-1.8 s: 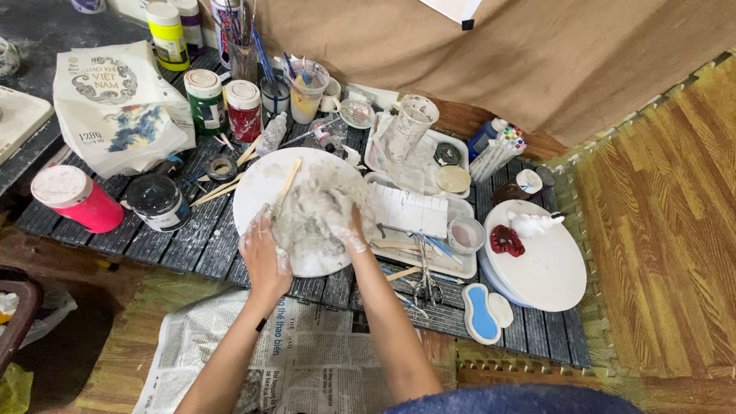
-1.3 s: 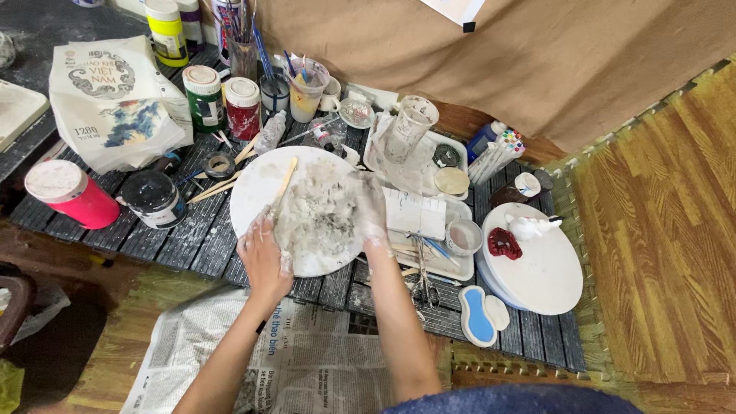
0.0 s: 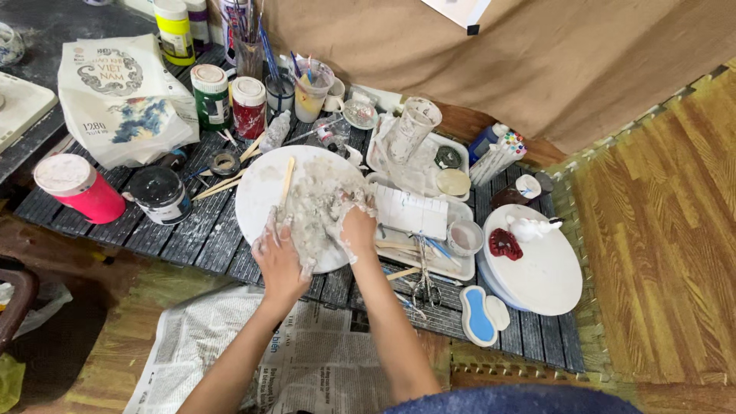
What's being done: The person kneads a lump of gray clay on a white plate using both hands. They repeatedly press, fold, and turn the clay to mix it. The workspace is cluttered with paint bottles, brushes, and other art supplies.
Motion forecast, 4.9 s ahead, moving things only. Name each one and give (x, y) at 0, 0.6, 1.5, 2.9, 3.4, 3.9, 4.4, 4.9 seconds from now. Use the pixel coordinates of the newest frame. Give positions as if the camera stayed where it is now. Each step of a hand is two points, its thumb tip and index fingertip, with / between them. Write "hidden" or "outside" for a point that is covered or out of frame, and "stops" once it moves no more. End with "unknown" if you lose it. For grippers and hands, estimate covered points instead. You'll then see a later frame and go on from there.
lump of gray clay: (348, 204) (355, 211) (364, 221) (342, 245) (346, 240) (330, 235) (331, 232) (330, 238)
left hand: (316, 253)/(286, 222) (315, 253)/(284, 221) (375, 244)/(374, 210) (327, 265)/(330, 244) (318, 257)/(318, 243) (332, 247)/(327, 214) (331, 244)/(325, 216) (319, 253)/(293, 200)
right hand: (331, 211)/(342, 191) (353, 203)/(357, 194) (421, 217)/(401, 206) (337, 251)/(366, 229) (345, 250)/(353, 233) (339, 249)/(342, 226) (353, 243)/(361, 223) (344, 236)/(342, 223)

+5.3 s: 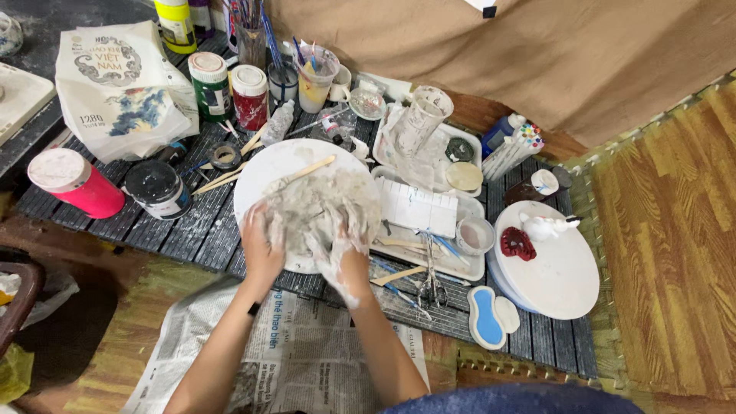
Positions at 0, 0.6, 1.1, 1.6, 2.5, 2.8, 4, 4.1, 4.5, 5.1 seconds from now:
lump of gray clay: (324, 228) (318, 221) (327, 230) (321, 232) (348, 209) (356, 204) (321, 206) (321, 213) (317, 223) (328, 233)
left hand: (279, 225)/(272, 205) (285, 233)/(270, 214) (293, 238)/(269, 215) (289, 241)/(271, 216) (291, 236)/(276, 216) (292, 235)/(277, 217) (285, 242)/(273, 212) (286, 240)/(274, 211) stops
right hand: (308, 240)/(330, 207) (324, 215)/(327, 203) (323, 248)/(344, 211) (315, 246)/(316, 221) (340, 212)/(337, 192) (360, 194)/(361, 182) (304, 193)/(311, 183) (304, 210)/(315, 195) (302, 213)/(309, 205) (344, 193)/(349, 182)

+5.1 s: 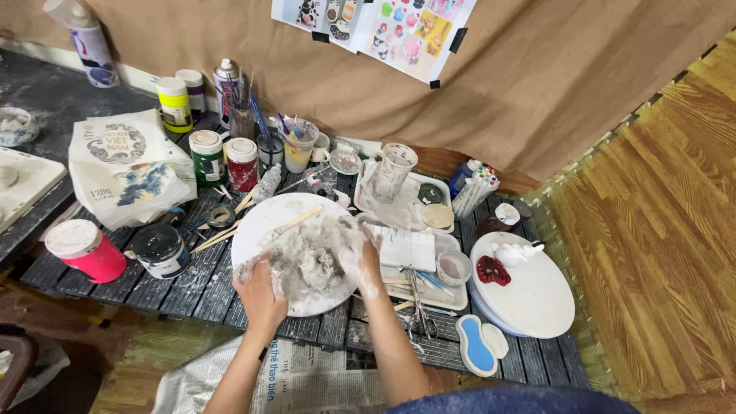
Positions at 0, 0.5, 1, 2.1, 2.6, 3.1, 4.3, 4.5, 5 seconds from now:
lump of gray clay: (317, 267) (295, 277) (306, 266) (335, 262) (333, 264) (301, 274) (319, 255) (312, 268) (303, 261)
left hand: (282, 273)/(270, 255) (276, 274)/(262, 253) (287, 272)/(268, 254) (329, 276)/(330, 252) (332, 272)/(322, 259) (248, 248)/(257, 232) (247, 249)/(259, 248) (249, 251)/(259, 248) (256, 252)/(254, 242)
right hand: (329, 229)/(333, 220) (282, 267)/(290, 269) (314, 241)/(314, 250) (351, 249)/(347, 247) (350, 252)/(350, 249) (332, 259)/(336, 247) (329, 255)/(321, 242) (310, 281)/(318, 254) (292, 261)/(304, 245)

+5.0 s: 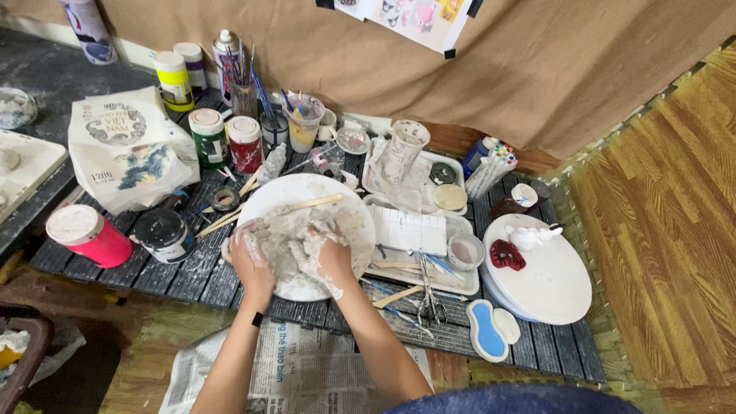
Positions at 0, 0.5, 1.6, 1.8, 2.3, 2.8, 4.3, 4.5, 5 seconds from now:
lump of gray clay: (308, 246) (334, 250) (335, 269) (346, 267) (367, 267) (357, 262) (359, 277) (332, 274) (324, 284)
left hand: (258, 237)/(257, 227) (260, 239)/(256, 227) (271, 241)/(268, 229) (278, 241)/(269, 229) (282, 244)/(271, 230) (319, 271)/(332, 244) (321, 279)/(337, 263) (315, 264)/(329, 261) (321, 287)/(315, 268)
right hand: (297, 245)/(308, 230) (314, 249)/(319, 238) (323, 266)/(327, 261) (346, 255)/(343, 257) (392, 252)/(376, 258) (389, 289)/(381, 255) (359, 283)/(372, 252) (364, 300)/(369, 251) (329, 298)/(339, 267)

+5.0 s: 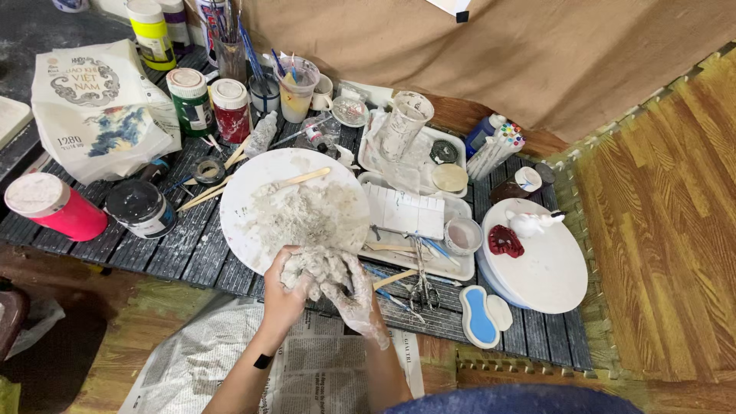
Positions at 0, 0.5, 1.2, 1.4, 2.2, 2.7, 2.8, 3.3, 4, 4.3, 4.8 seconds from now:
lump of gray clay: (315, 270) (324, 278) (323, 276) (321, 276) (326, 272) (307, 265) (309, 268) (309, 276) (300, 262) (339, 262) (353, 264)
left hand: (311, 273)/(305, 253) (323, 287)/(313, 248) (316, 294)/(313, 252) (326, 291)/(313, 255) (308, 273)/(314, 252) (312, 278)/(294, 248) (313, 280)/(293, 250) (313, 278)/(308, 262) (282, 283)/(288, 249) (343, 316)/(332, 255) (295, 265)/(310, 240)
right hand: (320, 285)/(331, 252) (336, 275)/(331, 257) (336, 271)/(329, 266) (338, 269)/(332, 262) (337, 268)/(334, 252) (319, 280)/(331, 241) (314, 284)/(328, 245) (320, 286)/(319, 261) (313, 300)/(331, 240) (349, 259)/(348, 242) (347, 268)/(362, 246)

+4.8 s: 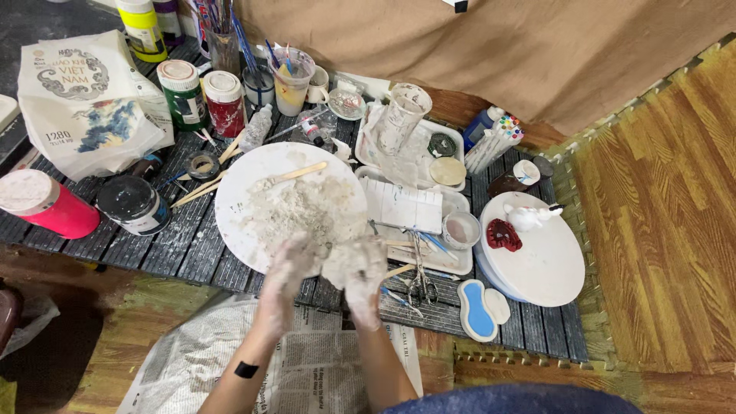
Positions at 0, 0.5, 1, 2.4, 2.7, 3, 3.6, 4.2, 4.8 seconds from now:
lump of gray clay: (351, 260) (317, 281) (300, 255) (311, 263) (294, 259) (324, 253) (349, 263) (295, 255) (305, 254)
left hand: (293, 260)/(307, 235) (323, 287)/(325, 251) (285, 257)/(269, 236) (323, 277)/(297, 243) (264, 266)/(265, 240) (322, 298)/(314, 242) (341, 303)/(320, 244) (301, 268)/(291, 230) (310, 259)/(298, 239)
right hand: (345, 264)/(359, 242) (304, 323)/(335, 225) (386, 279)/(352, 226) (357, 282)/(355, 245) (362, 274)/(340, 244) (364, 243)/(332, 223) (347, 254)/(335, 225) (324, 287)/(328, 244) (350, 246)/(322, 235)

